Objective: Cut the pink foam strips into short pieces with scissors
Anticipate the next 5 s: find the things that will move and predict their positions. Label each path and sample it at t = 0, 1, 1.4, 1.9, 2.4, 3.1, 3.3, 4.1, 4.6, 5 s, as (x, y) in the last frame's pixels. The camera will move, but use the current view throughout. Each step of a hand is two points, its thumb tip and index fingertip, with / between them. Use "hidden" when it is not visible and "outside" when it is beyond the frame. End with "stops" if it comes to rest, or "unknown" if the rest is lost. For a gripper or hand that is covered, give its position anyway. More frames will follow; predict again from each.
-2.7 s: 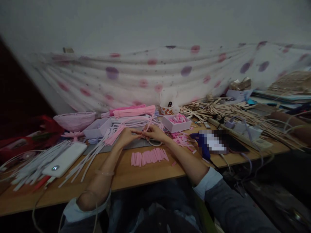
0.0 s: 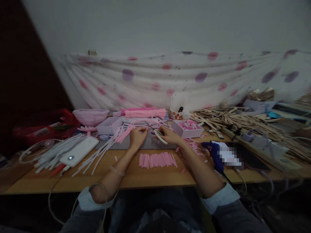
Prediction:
white-handled scissors: (157, 134) (163, 133) (157, 143) stops
left hand: (148, 129)/(148, 130) (146, 128)/(145, 128) (145, 127)/(142, 126) (146, 129)/(146, 129) (150, 131)/(150, 130) (150, 128)/(148, 129) (151, 129)/(149, 129) (147, 127)/(147, 126) stops
right hand: (154, 136)/(159, 134) (160, 134)/(163, 133) (162, 139)/(164, 140) (154, 129)/(155, 130) (151, 127)/(153, 130) (150, 130)/(152, 137) (151, 130)/(151, 135) (151, 132)/(150, 136) (150, 134)/(151, 140) (153, 132)/(153, 135)

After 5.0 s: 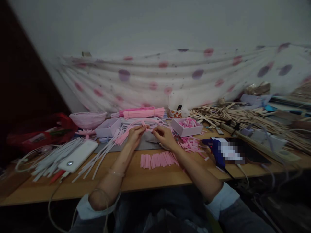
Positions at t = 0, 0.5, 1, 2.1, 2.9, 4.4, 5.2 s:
white-handled scissors: (155, 142) (155, 142) (155, 142) (155, 142) (155, 142) (155, 142) (165, 145)
folded pink foam strip: (146, 127) (146, 129) (151, 133) (154, 136) (154, 136) (154, 138) (151, 134)
left hand: (147, 127)/(147, 126) (146, 127)/(146, 126) (151, 131)/(153, 130) (156, 137)/(154, 137) (157, 136)/(156, 136) (157, 138)/(155, 138) (152, 135)/(152, 134)
right hand: (153, 132)/(153, 135) (152, 133)/(152, 137) (151, 136)/(153, 139) (156, 129)/(158, 130) (155, 130)/(159, 131) (153, 134)/(159, 134) (165, 141)/(164, 140)

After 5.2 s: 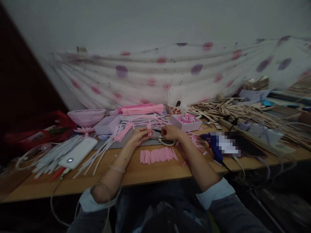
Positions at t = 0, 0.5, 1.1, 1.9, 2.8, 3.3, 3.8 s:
white-handled scissors: (163, 140) (161, 132) (161, 122) (152, 127) (153, 128) (154, 129) (156, 132)
folded pink foam strip: (150, 130) (141, 123) (138, 121) (143, 124) (143, 125) (143, 124) (139, 123)
left hand: (151, 131)/(151, 130) (144, 124)/(143, 124) (139, 122)/(139, 121) (144, 126)/(146, 124) (144, 126)/(146, 124) (144, 126)/(145, 124) (143, 122)/(141, 122)
right hand: (164, 137)/(163, 136) (163, 134)/(164, 132) (160, 128)/(161, 125) (151, 133)/(155, 131) (151, 132)/(155, 131) (151, 131)/(156, 131) (158, 135)/(158, 132)

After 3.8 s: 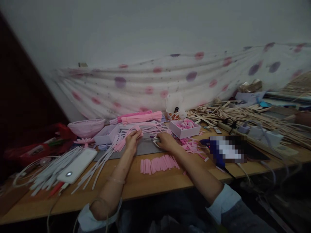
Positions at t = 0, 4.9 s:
white-handled scissors: (155, 140) (157, 146)
folded pink foam strip: (138, 131) (130, 160)
left hand: (142, 131)/(141, 130) (135, 159)/(131, 162)

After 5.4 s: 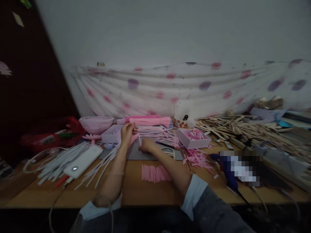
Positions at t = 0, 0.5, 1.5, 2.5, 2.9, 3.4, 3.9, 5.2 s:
folded pink foam strip: (134, 130) (150, 142) (154, 147) (148, 142) (154, 146) (156, 146) (151, 143) (159, 147)
long pink foam strip: (139, 140) (157, 133) (163, 135) (158, 128) (166, 135) (166, 135) (159, 134) (163, 134)
left hand: (135, 123)/(135, 125) (151, 139)/(153, 140) (156, 145)/(156, 146) (149, 139)/(150, 141) (157, 146)/(157, 148) (157, 146)/(157, 149) (153, 142)/(153, 144) (161, 151)/(160, 141)
right hand: (139, 148)/(143, 145) (154, 135)/(158, 136) (159, 139)/(160, 141) (172, 126)/(173, 135) (164, 133)/(166, 140) (164, 136)/(168, 143) (175, 128)/(175, 139) (159, 141)/(162, 146)

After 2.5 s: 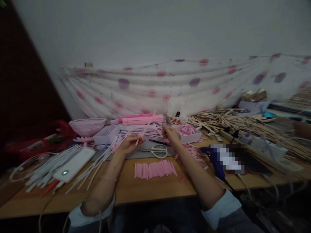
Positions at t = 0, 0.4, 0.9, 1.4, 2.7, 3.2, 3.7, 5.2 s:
folded pink foam strip: (139, 140) (146, 143) (147, 144) (143, 141) (151, 144) stops
long pink foam strip: (148, 125) (157, 132) (157, 132) (150, 131) (155, 131) (155, 129) (159, 129) (158, 131)
left hand: (140, 137)/(141, 139) (149, 143)/(149, 145) (149, 143)/(149, 146) (144, 140)/(145, 142) (153, 147)/(153, 138) (154, 146)/(153, 138) (154, 144)/(153, 138) (153, 144)/(151, 144)
right hand: (162, 123)/(164, 132) (155, 130)/(157, 137) (155, 133)/(159, 139) (166, 124)/(166, 135) (150, 138)/(154, 142) (152, 136)/(154, 140) (152, 136)/(154, 136) (150, 139)/(153, 140)

